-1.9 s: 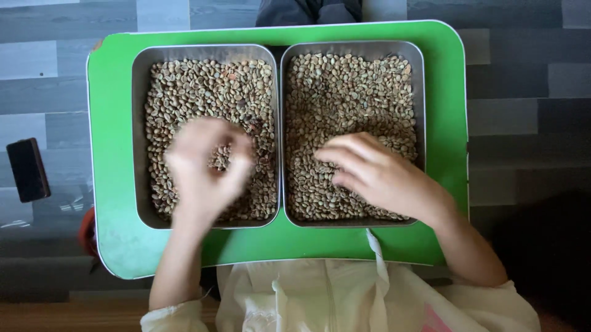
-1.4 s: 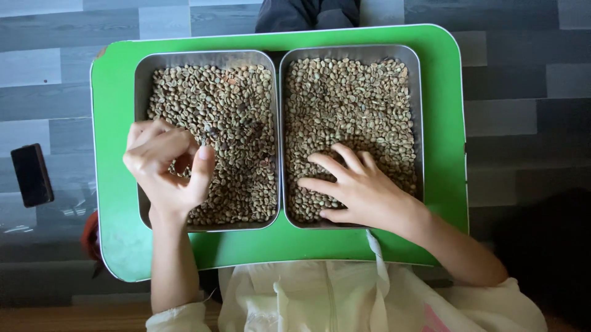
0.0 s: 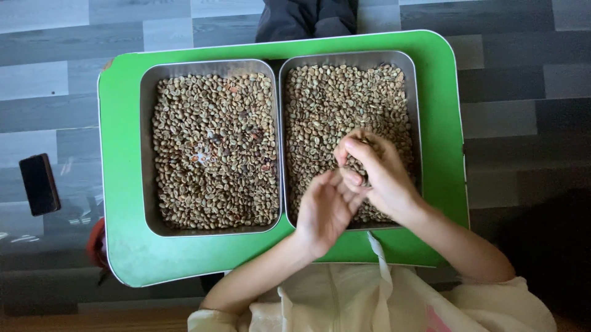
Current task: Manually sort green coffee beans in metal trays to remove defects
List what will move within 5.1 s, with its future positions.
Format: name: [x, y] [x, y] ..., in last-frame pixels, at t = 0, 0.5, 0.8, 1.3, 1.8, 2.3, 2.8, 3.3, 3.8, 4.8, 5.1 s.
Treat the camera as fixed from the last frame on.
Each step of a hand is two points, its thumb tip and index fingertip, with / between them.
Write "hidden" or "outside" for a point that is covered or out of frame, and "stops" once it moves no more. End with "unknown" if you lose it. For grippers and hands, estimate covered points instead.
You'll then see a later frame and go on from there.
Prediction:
handful of green coffee beans: [356, 166] [347, 179] [342, 184] [336, 188] [333, 189] [330, 190] [320, 191] [318, 185] [317, 185] [320, 183] [316, 187]
left hand: [326, 169]/[351, 172] [336, 165]/[342, 172] [331, 171]/[343, 168] [329, 169]/[340, 166] [324, 165]/[335, 168] [326, 167]/[331, 174] [318, 170]/[325, 172] [313, 163]/[337, 150] [309, 165]/[329, 154] [312, 163]/[334, 152] [308, 167]/[317, 165]
right hand: [346, 141]/[340, 155] [354, 145]/[343, 163] [354, 149]/[344, 167] [359, 159]/[345, 179] [344, 177]/[335, 183] [346, 193]/[334, 190] [342, 203]/[321, 198] [340, 178]/[332, 177] [330, 193]/[324, 177] [341, 170]/[345, 167] [325, 192]/[323, 174]

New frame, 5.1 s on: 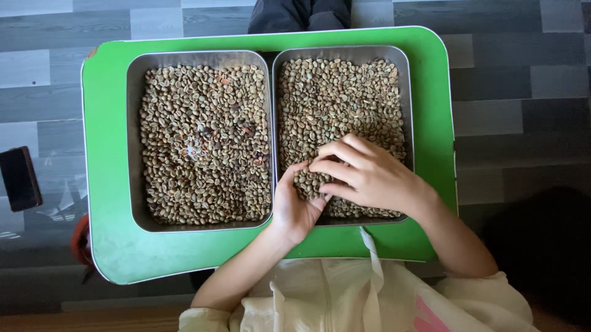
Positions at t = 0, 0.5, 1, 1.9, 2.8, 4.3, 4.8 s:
left hand: [303, 163]/[312, 161] [307, 160]/[318, 158] [308, 163]/[314, 163] [306, 160]/[323, 157] [307, 163]/[316, 165] [305, 162]/[319, 157] [305, 160]/[325, 152]
right hand: [320, 188]/[318, 170] [331, 168]/[336, 168] [323, 183]/[318, 180] [343, 169]/[338, 168] [327, 183]/[321, 178] [329, 172]/[325, 166] [337, 162]/[333, 156]

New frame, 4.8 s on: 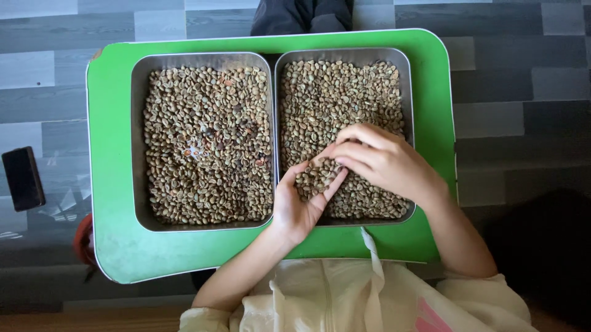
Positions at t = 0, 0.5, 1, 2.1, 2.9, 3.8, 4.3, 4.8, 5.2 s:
handful of green coffee beans: [317, 178] [315, 178] [316, 177] [306, 184] [313, 179] [320, 178] [316, 180] stops
left hand: [306, 161]/[326, 153] [305, 161]/[330, 149] [307, 161]/[331, 148] [308, 166]/[318, 166] [310, 165]/[323, 160] [322, 172]/[332, 156] [306, 164]/[328, 160] [304, 167]/[325, 161] [311, 164]/[341, 149]
right hand: [338, 163]/[334, 157] [339, 161]/[338, 157] [344, 154]/[343, 150] [319, 187]/[316, 182] [334, 167]/[326, 163] [343, 160]/[335, 155] [342, 166]/[339, 160] [331, 178]/[322, 176] [352, 146]/[352, 141]

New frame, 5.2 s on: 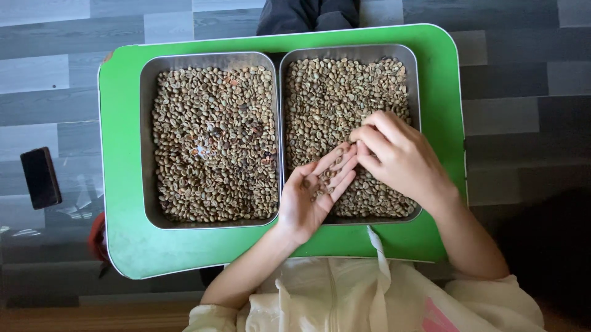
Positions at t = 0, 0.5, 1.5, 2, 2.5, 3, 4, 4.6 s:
handful of green coffee beans: hidden hidden hidden hidden hidden [337, 146] [307, 182] [323, 190]
left hand: [315, 163]/[346, 148] [312, 161]/[336, 151] [305, 158]/[333, 140] [300, 168]/[315, 126] [275, 160]/[308, 129] [287, 159]/[312, 131] [312, 152]/[336, 149] [317, 169]/[318, 174]
right hand: [356, 145]/[356, 139] [341, 161]/[341, 158] [324, 189]/[317, 185] [331, 148]/[308, 117] [335, 157]/[328, 138] [350, 144]/[329, 138] [331, 178]/[299, 182] [335, 179]/[313, 182]

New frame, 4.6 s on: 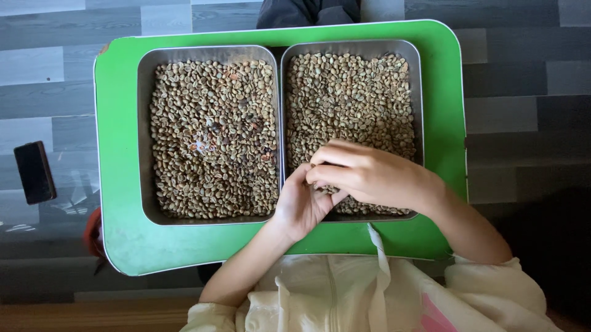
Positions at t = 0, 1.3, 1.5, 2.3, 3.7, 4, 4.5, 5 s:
handful of green coffee beans: [324, 187] [319, 178] [322, 177] [315, 184] [313, 178] [316, 175] [312, 177] hidden
left hand: [318, 166]/[319, 171] [311, 160]/[323, 156] [310, 159]/[326, 154] [303, 158]/[324, 149] [306, 156]/[323, 151] [309, 153]/[329, 146] [304, 161]/[319, 160] [318, 164]/[341, 140]
right hand: [337, 176]/[315, 179] [333, 178]/[324, 163] [339, 175]/[331, 161] [272, 146]/[251, 130] [333, 176]/[321, 169] [334, 173]/[330, 166] [322, 186]/[306, 177] [348, 125]/[345, 111]

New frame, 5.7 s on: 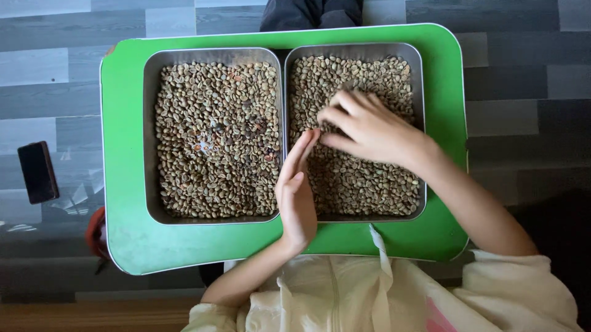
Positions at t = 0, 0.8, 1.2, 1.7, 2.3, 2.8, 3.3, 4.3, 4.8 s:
handful of green coffee beans: hidden hidden [367, 153] [363, 171] [344, 181] [341, 182] [332, 182] [333, 180] [335, 177]
left hand: [302, 174]/[307, 130] [308, 164]/[328, 130] [319, 155]/[345, 137] [336, 163]/[358, 161] [330, 163]/[345, 160] [327, 165]/[342, 163] [322, 151]/[337, 150] [318, 163]/[336, 157] [321, 159]/[350, 144]
right hand: [324, 140]/[316, 117] [338, 177]/[335, 158] [340, 154]/[337, 152] [370, 139]/[354, 163] [374, 144]/[360, 167] [351, 163]/[336, 169] [345, 185]/[331, 182] [349, 182]/[339, 166] [349, 169]/[353, 162]

